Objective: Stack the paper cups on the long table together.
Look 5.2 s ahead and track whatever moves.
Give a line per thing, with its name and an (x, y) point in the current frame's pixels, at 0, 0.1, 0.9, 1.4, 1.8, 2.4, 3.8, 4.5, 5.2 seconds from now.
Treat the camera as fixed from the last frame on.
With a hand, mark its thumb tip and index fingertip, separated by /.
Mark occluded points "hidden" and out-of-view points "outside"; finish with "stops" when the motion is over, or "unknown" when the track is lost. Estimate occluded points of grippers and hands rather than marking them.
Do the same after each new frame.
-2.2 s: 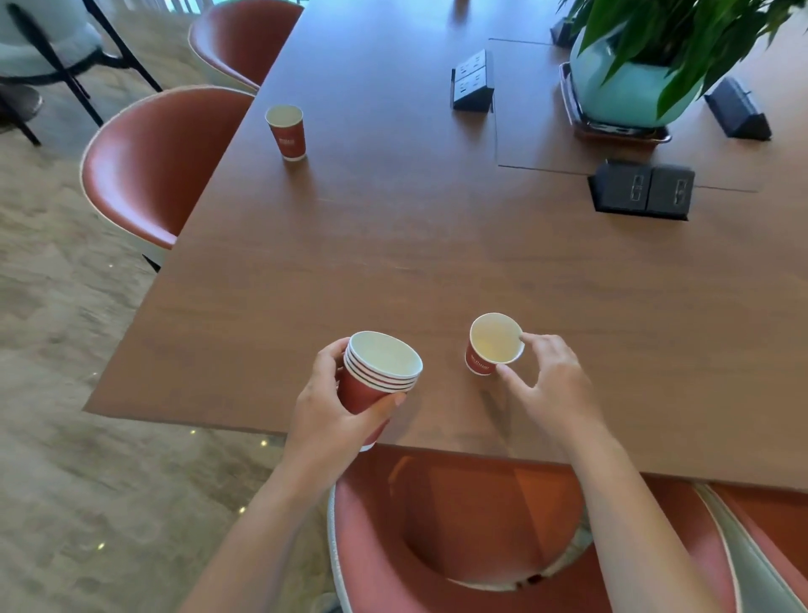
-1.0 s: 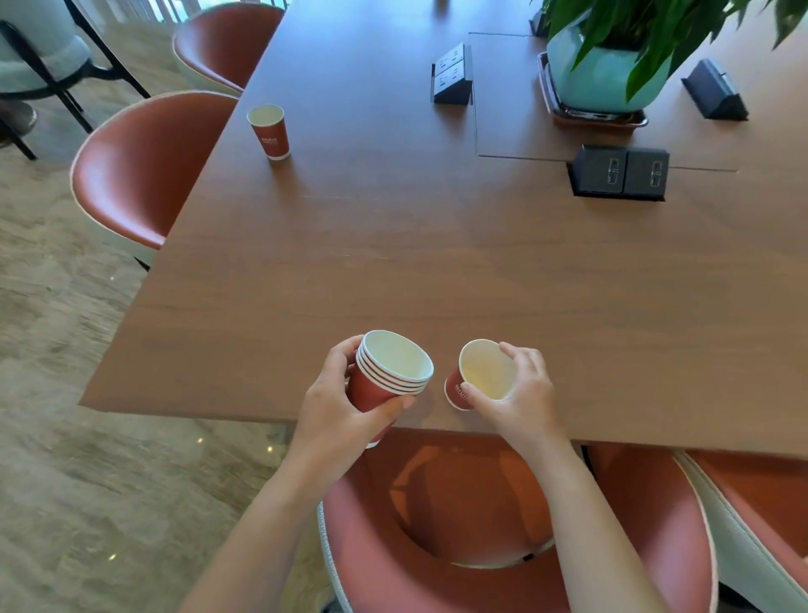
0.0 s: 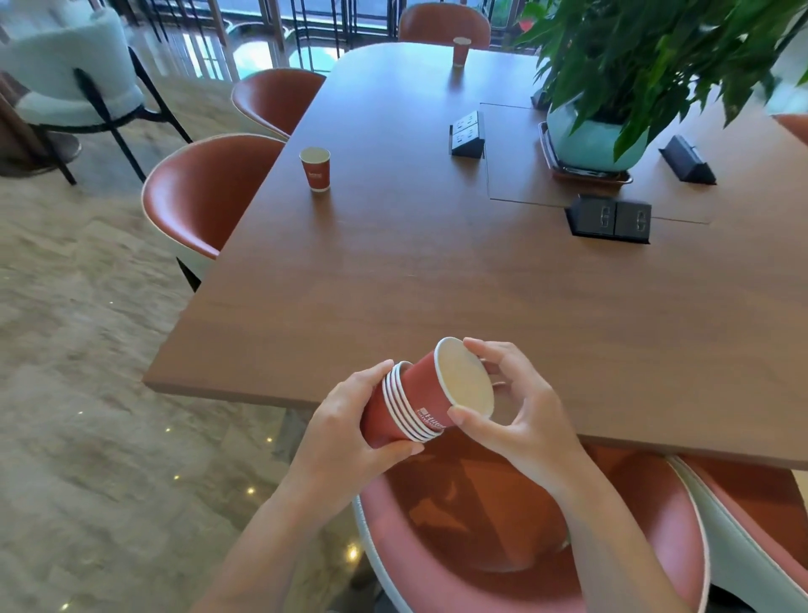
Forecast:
stack of red paper cups: (393, 408) (387, 414) (413, 391) (323, 375) outside outside outside (126, 80) (226, 102)
left hand: (421, 451)/(401, 361) (417, 457)/(394, 364) (438, 438)/(410, 349) (353, 412)/(311, 339) (40, 436)/outside outside outside (125, 97)/(132, 66) (223, 117)/(229, 93)
right hand: (446, 412)/(458, 341) (437, 416)/(443, 348) (428, 408)/(427, 347) (379, 368)/(383, 331) (149, 391)/(154, 353) outside (53, 110)/(69, 97) (193, 112)/(210, 103) (293, 144)/(324, 138)

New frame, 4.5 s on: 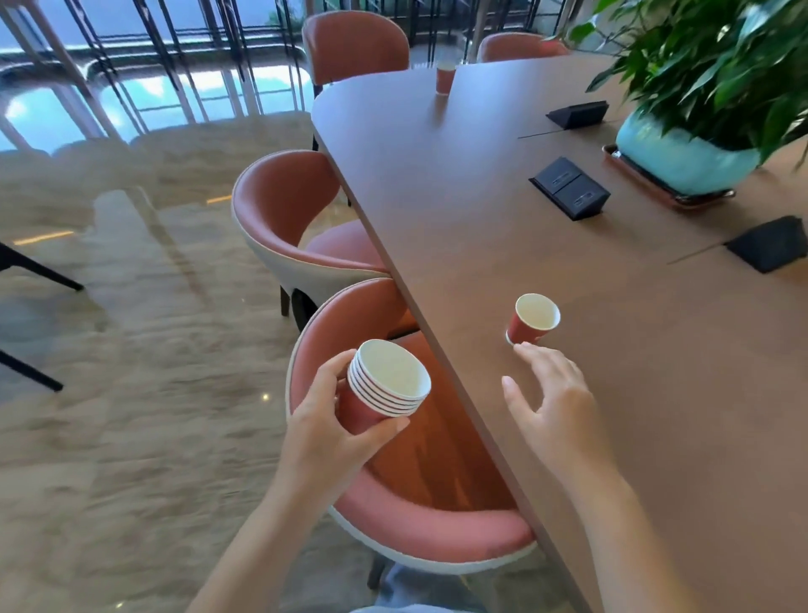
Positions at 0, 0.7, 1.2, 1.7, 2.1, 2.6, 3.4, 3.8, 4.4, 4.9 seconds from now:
stack of red paper cups: (380, 388) (451, 309) (449, 311) (455, 327) (451, 337) (459, 340) (478, 335) (472, 336) (355, 341) (144, 328)
red paper cup: (532, 320) (534, 318) (529, 324) (519, 320) (514, 305) (499, 317) (483, 337) (479, 340) hidden hidden
left hand: (408, 428)/(368, 352) (468, 336)/(443, 289) (467, 336)/(438, 293) (476, 354)/(445, 304) (471, 367)/(444, 307) (479, 371)/(455, 305) (492, 375)/(464, 308) (492, 371)/(475, 305) (385, 365)/(345, 322) (178, 342)/(132, 308)
right hand: (507, 380)/(513, 346) (532, 318)/(560, 289) (520, 323)/(548, 296) (517, 320)/(543, 288) (528, 308)/(543, 268) (519, 323)/(518, 276) (502, 338)/(486, 304) (492, 340)/(478, 309) (427, 344)/(427, 312) (292, 339)/(298, 305)

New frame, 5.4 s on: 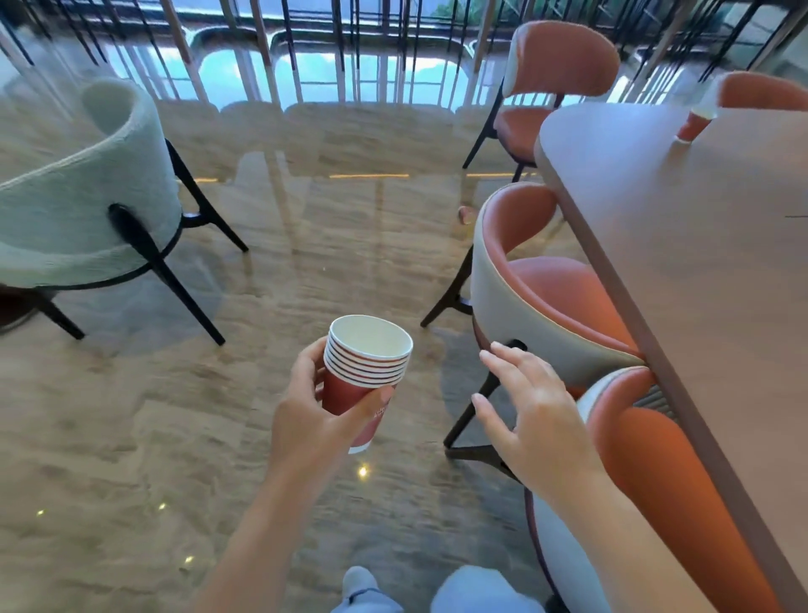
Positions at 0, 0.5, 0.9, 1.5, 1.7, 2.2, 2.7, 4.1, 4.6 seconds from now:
stack of red paper cups: (362, 373) (322, 284) (408, 130) (405, 82) (383, 42) (409, 28) outside (613, 16) (661, 41)
left hand: (393, 400)/(348, 338) (345, 302)/(306, 263) (423, 145)/(399, 118) (414, 93)/(401, 73) (392, 52)/(380, 34) (416, 34)/(408, 22) (500, 13)/outside (605, 22)/(620, 11) (651, 47)/(670, 36)
right hand: (474, 400)/(482, 352) (419, 292)/(425, 260) (469, 165)/(477, 146) (461, 117)/(469, 106) (432, 64)/(439, 53) (455, 44)/(463, 37) (531, 23)/(542, 18) (632, 39)/(646, 38) (674, 75)/(692, 77)

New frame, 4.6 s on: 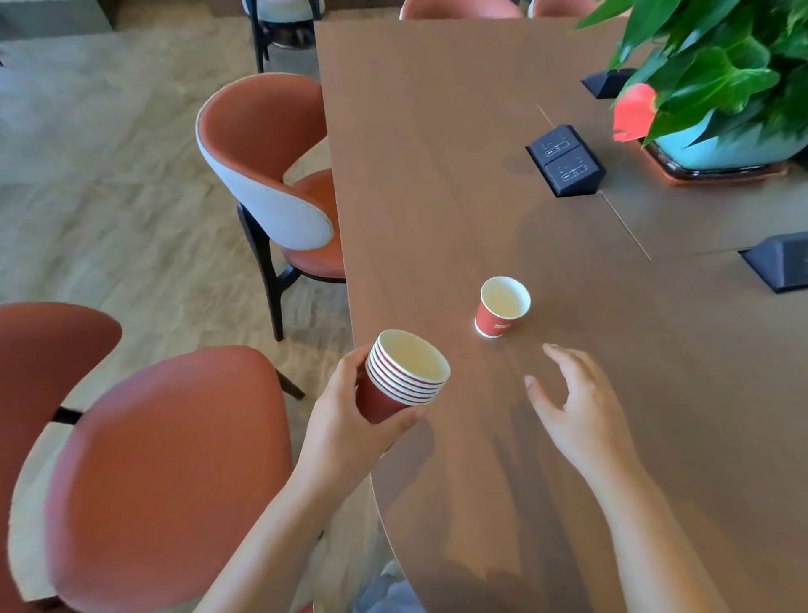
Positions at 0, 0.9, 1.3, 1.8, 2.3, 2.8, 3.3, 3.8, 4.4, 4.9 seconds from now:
stack of red paper cups: (399, 378) (426, 336) (425, 341) (428, 372) (435, 402) (444, 410) (452, 417) (472, 429) (403, 510) outside
red paper cup: (501, 307) (501, 305) (499, 313) (518, 356) (524, 374) (515, 390) (505, 402) (501, 419) (437, 484) hidden
left hand: (424, 416)/(386, 349) (444, 362)/(413, 314) (445, 369)/(412, 318) (452, 406)/(420, 344) (453, 445)/(430, 364) (462, 454)/(446, 365) (475, 467)/(457, 369) (488, 482)/(470, 379) (425, 570)/(397, 447) outside
right hand: (530, 377)/(542, 341) (486, 311)/(527, 277) (484, 317)/(515, 290) (506, 368)/(545, 332) (519, 402)/(562, 343) (518, 422)/(537, 355) (520, 436)/(517, 373) (503, 457)/(497, 398) (424, 557)/(431, 462) outside

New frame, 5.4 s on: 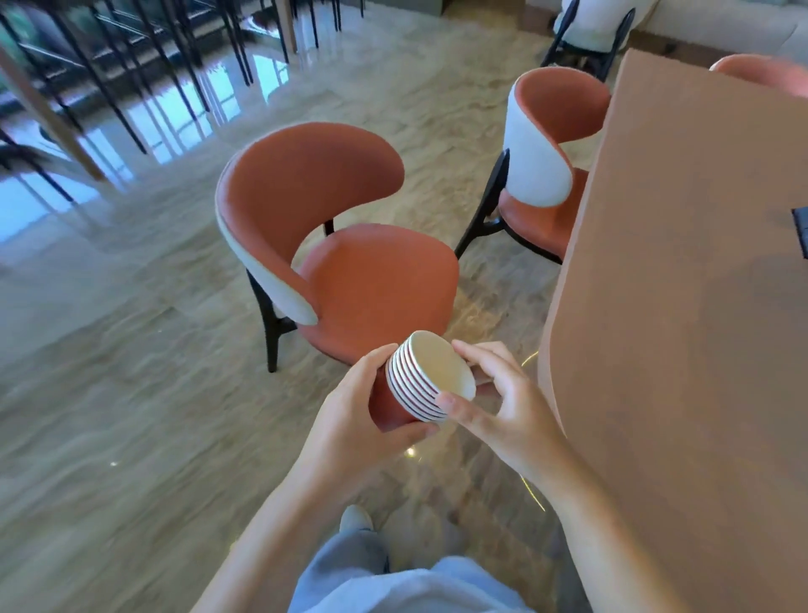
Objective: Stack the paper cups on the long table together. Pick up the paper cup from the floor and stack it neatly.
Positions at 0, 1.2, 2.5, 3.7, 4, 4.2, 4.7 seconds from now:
stack of red paper cups: (420, 382) (310, 520) (319, 488) (321, 512) (323, 509) (329, 505) (331, 502)
red paper cup: (367, 454) (367, 454) (367, 454) (368, 457) (368, 462) (370, 470) (360, 478)
left hand: (439, 435)/(414, 349) (341, 540)/(293, 508) (332, 499)/(311, 483) (333, 520)/(314, 505) (335, 519)/(316, 502) (340, 517)/(323, 498) (340, 517)/(324, 490)
right hand: (439, 396)/(446, 336) (408, 498)/(408, 469) (366, 470)/(372, 445) (371, 473)/(378, 443) (370, 477)/(378, 449) (372, 483)/(381, 457) (367, 487)/(369, 461)

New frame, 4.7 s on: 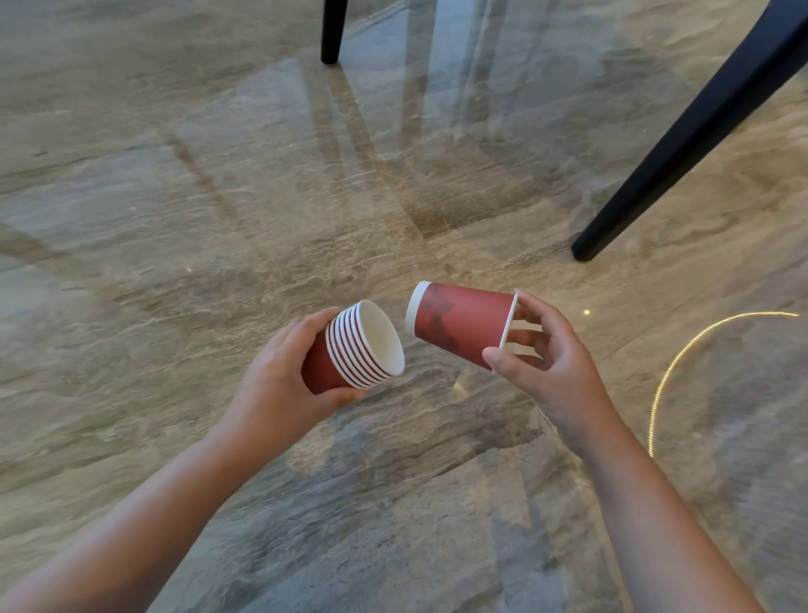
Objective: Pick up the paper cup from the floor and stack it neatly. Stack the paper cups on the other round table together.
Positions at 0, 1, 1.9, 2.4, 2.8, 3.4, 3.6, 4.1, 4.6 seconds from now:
stack of red paper cups: (352, 349) (364, 375) (351, 339) hidden hidden hidden hidden hidden hidden
red paper cup: (462, 324) (416, 366) (399, 330) hidden hidden hidden hidden hidden hidden
left hand: (363, 399)/(345, 309) (382, 423)/(369, 325) (375, 402)/(350, 285) unknown
right hand: (485, 352)/(511, 286) (412, 405)/(415, 317) (380, 382)/(388, 268) unknown

